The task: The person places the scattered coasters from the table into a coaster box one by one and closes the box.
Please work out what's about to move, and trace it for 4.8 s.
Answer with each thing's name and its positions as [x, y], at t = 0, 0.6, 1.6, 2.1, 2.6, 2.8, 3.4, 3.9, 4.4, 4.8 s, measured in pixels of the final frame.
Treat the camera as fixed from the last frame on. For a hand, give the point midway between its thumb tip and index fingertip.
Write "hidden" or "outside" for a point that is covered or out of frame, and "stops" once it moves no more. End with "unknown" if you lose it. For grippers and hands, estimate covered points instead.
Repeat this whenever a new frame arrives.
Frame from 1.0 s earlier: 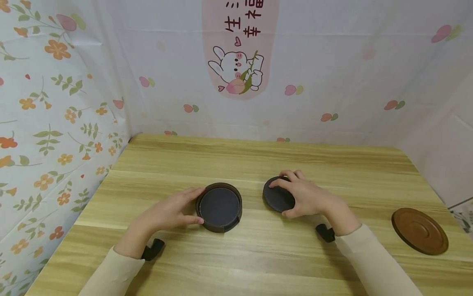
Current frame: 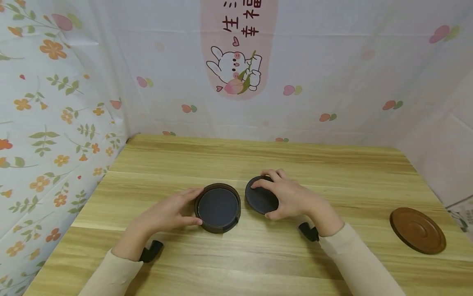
black round coaster: [262, 196] [252, 195] [229, 201] [221, 205] [217, 205] stops
right hand: [261, 202] [251, 202] [228, 210] [219, 212] [215, 212] stops

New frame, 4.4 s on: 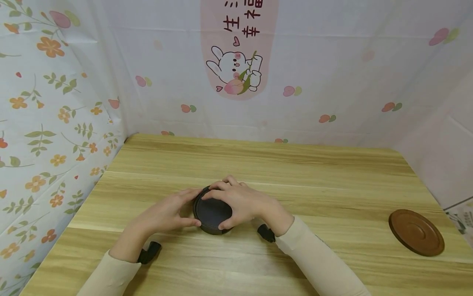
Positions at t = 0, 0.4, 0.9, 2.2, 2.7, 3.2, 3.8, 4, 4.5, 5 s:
right hand: [212, 214] [214, 214] [230, 204] [300, 197] [325, 196] [353, 201] [387, 204] [398, 209] [412, 221] [412, 226]

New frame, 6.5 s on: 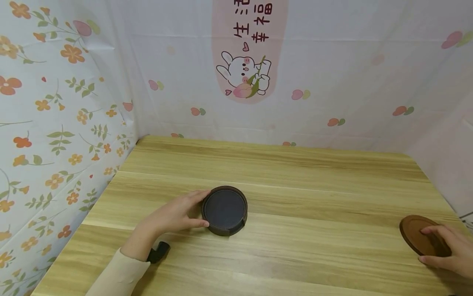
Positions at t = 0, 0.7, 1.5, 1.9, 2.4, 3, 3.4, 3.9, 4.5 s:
brown round box lid: [426, 238] [424, 237] [419, 238] [419, 236] [410, 229] [391, 220] [376, 213] [359, 207] [340, 204]
right hand: [423, 242] [421, 238] [418, 240] [417, 238] [408, 231] [389, 227] [374, 222] [358, 217] [338, 214]

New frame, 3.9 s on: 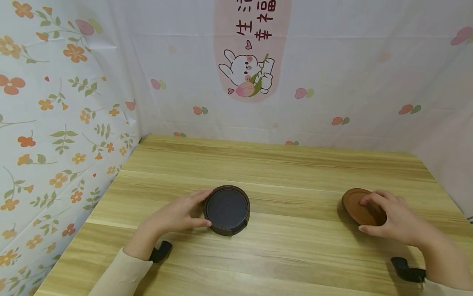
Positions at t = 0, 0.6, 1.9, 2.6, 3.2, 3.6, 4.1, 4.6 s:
brown round box lid: [364, 209] [344, 205] [306, 200] [287, 198] [271, 199] [261, 201] [248, 203] [236, 205]
right hand: [363, 218] [342, 214] [305, 210] [287, 208] [273, 211] [262, 214] [251, 215] [238, 217]

